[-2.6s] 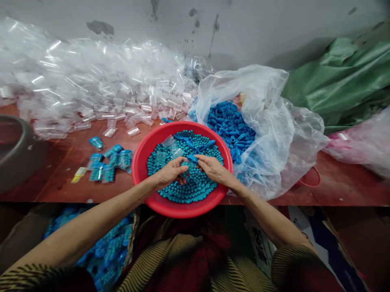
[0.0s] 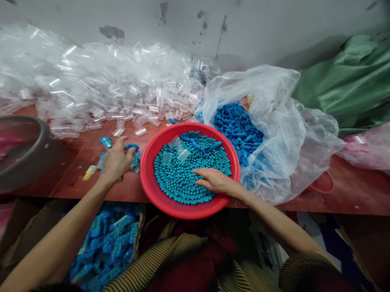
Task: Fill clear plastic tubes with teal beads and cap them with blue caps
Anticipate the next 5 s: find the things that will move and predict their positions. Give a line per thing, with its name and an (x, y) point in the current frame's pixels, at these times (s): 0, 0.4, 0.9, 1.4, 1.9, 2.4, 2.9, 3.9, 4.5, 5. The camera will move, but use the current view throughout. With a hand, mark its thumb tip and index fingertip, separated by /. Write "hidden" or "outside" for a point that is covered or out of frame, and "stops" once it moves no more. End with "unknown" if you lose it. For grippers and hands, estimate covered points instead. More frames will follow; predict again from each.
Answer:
clear plastic tube: (126, 152) (130, 161) stops
blue cap: (132, 147) (137, 159) stops
clear plastic tube: (183, 155) (183, 154) (185, 163) (185, 174) (197, 166) (190, 168) (194, 172) (195, 165) (189, 168) (189, 168)
blue cap: hidden hidden hidden hidden (203, 148) (196, 145) (203, 142) (197, 160) (193, 163) (190, 164)
left hand: (135, 147)/(131, 138) (180, 159)/(177, 155) (187, 159)/(185, 159) (187, 178)/(185, 178) (205, 164)/(202, 165) (195, 164)/(193, 164) (202, 169)/(198, 169) (201, 167)/(197, 156) (198, 166)/(196, 158) (195, 167)/(191, 160)
right hand: (196, 183)/(191, 172) (186, 158)/(185, 152) (188, 162)/(185, 164) (198, 171)/(193, 166) (211, 149)/(205, 146) (197, 151)/(195, 152) (203, 147)/(199, 140) (201, 159)/(197, 161) (199, 168)/(192, 167) (199, 166)/(196, 154)

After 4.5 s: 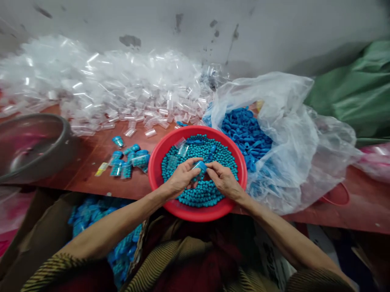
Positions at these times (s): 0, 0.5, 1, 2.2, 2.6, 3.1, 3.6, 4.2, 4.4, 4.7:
clear plastic tube: (198, 170) (197, 170) (197, 169) (131, 154) (134, 151) stops
blue cap: (201, 165) (199, 166) (198, 165) (137, 148) stops
clear plastic tube: (172, 162) (172, 162) (172, 162) (172, 162) (175, 164) (186, 183) (195, 177) (197, 192) (196, 184) (191, 166)
left hand: (206, 169)/(204, 161) (203, 170)/(199, 162) (203, 170)/(201, 157) (138, 148)/(135, 140) (158, 153)/(161, 150) (171, 157)/(173, 154) (191, 179)/(195, 172) (192, 171)/(191, 167) (193, 174)/(191, 171) (195, 169)/(191, 163)
right hand: (206, 171)/(200, 170) (207, 169)/(204, 157) (190, 190)/(196, 155) (190, 176)/(186, 172) (176, 167)/(173, 166) (191, 187)/(186, 188) (199, 182)/(190, 176) (197, 199)/(196, 190) (198, 188)/(197, 183) (204, 166)/(195, 157)

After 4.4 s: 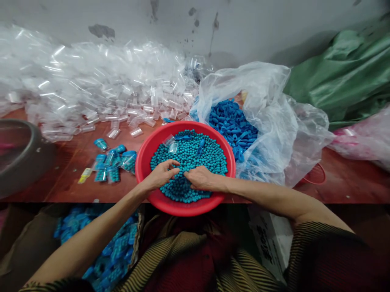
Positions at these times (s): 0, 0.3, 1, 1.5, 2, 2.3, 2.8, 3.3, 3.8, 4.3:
clear plastic tube: (186, 180) (178, 162) (185, 166) (181, 171) (179, 167) (181, 166) (179, 166) (180, 166) (181, 167) (177, 168)
blue cap: (202, 144) (202, 144) (198, 150) (196, 154) (185, 159) (184, 159) (180, 160) (182, 159) (183, 161) (179, 162)
left hand: (181, 170)/(180, 167) (184, 164)/(180, 159) (189, 164)/(190, 163) (186, 169)/(185, 168) (185, 164)/(182, 163) (186, 165)/(184, 162) (185, 163)/(183, 158) (186, 163)/(184, 155) (187, 165)/(186, 155) (184, 164)/(182, 159)
right hand: (189, 183)/(188, 178) (193, 161)/(184, 153) (191, 164)/(185, 161) (198, 152)/(197, 154) (189, 163)/(184, 159) (190, 162)/(184, 159) (188, 164)/(182, 164) (190, 163)/(185, 161) (189, 165)/(184, 164) (189, 167)/(182, 163)

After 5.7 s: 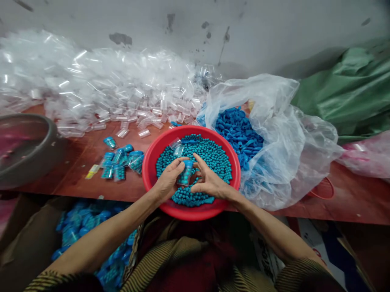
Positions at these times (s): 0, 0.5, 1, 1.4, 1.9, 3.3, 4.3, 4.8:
clear plastic tube: (185, 172) (129, 156) (121, 156) hidden hidden hidden hidden hidden
blue cap: (188, 164) (134, 149) (125, 149) hidden hidden hidden hidden hidden
clear plastic tube: hidden hidden hidden hidden hidden hidden (160, 165) (188, 163)
bunch of capped bead-filled tubes: (114, 165) (114, 165) (114, 165) (110, 169) (121, 174) (93, 186) (96, 177) (96, 177)
left hand: (190, 163)/(190, 160) (135, 151)/(135, 145) (150, 158)/(152, 153) (129, 162)/(128, 154) (125, 140)/(117, 136) (119, 182)/(116, 179) (159, 164)/(160, 162) (194, 167)/(194, 163)
right hand: (185, 188)/(189, 154) (190, 182)/(185, 171) (190, 185)/(186, 178) (189, 188)/(184, 181) (171, 181)/(164, 177) (162, 176)/(157, 171) (167, 172)/(160, 163) (191, 169)/(192, 172)

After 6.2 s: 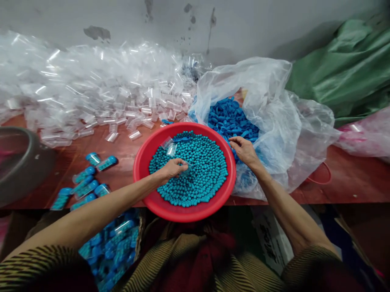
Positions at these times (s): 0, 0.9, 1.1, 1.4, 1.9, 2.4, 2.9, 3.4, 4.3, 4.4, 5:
clear plastic tube: (183, 168) (188, 177) (195, 174) (200, 169) (194, 166) (190, 171) (180, 173) (177, 172) (171, 169) (171, 168) (168, 167)
blue cap: hidden hidden hidden hidden hidden hidden hidden hidden (196, 169) (190, 170) (185, 168)
handful of blue caps: hidden (239, 145) (240, 140) (248, 134) (226, 133) (218, 134) (210, 148) (192, 169) (192, 169) hidden hidden
left hand: (190, 167)/(187, 167) (187, 178)/(186, 178) (200, 171)/(196, 173) (207, 161)/(201, 164) (201, 162)/(195, 164) (196, 164)/(192, 168) (184, 168)/(183, 168) (183, 169)/(182, 168) (177, 166)/(177, 163) (176, 164)/(176, 161) (171, 163)/(172, 159)
right hand: (230, 141)/(227, 140) (236, 145)/(234, 144) (238, 141)/(234, 138) (243, 132)/(243, 129) (224, 130)/(220, 126) (209, 130)/(207, 131) (216, 138)/(214, 140) (210, 153)/(209, 153) (197, 155)/(204, 158) (193, 164)/(203, 165) (181, 162)/(193, 161)

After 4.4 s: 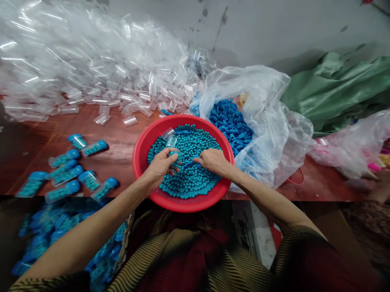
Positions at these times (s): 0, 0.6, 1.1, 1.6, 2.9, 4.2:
clear plastic tube: (174, 159) (172, 157) (173, 159) (180, 159) (181, 159) (112, 155)
blue cap: (190, 164) (184, 161) (180, 163) (183, 154) (183, 156) (118, 150)
left hand: (180, 155)/(179, 152) (177, 153)/(175, 150) (178, 155)/(177, 151) (186, 161)/(183, 154) (187, 160)/(183, 153) (121, 151)/(117, 143)
right hand: (193, 157)/(202, 160) (181, 155)/(192, 155) (180, 166)/(179, 164) (187, 157)/(179, 154) (189, 154)/(187, 142) (183, 156)/(180, 153)

